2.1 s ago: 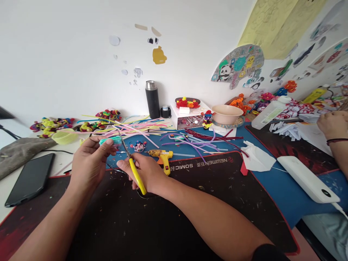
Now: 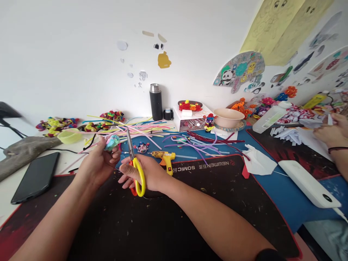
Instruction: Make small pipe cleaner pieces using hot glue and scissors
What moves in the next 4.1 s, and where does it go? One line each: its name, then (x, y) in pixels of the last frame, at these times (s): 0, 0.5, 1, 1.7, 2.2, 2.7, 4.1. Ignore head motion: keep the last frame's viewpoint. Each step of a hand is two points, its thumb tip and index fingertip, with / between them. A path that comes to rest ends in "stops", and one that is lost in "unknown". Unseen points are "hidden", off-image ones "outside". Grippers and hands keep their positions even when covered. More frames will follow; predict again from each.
small teal pipe cleaner piece: (113, 142) (118, 142) (116, 141) (120, 142) stops
left hand: (107, 133)/(111, 143) (119, 138)/(119, 143) (117, 137)/(116, 141) (121, 139)/(119, 142) (123, 139)/(118, 142) (122, 139)/(116, 145) (124, 140)/(117, 146)
right hand: (114, 169)/(120, 165) (115, 168)/(121, 163) (119, 162)/(120, 166) (119, 162)/(131, 173) (119, 164)/(131, 173) (118, 164)/(132, 173) (125, 167)/(136, 174)

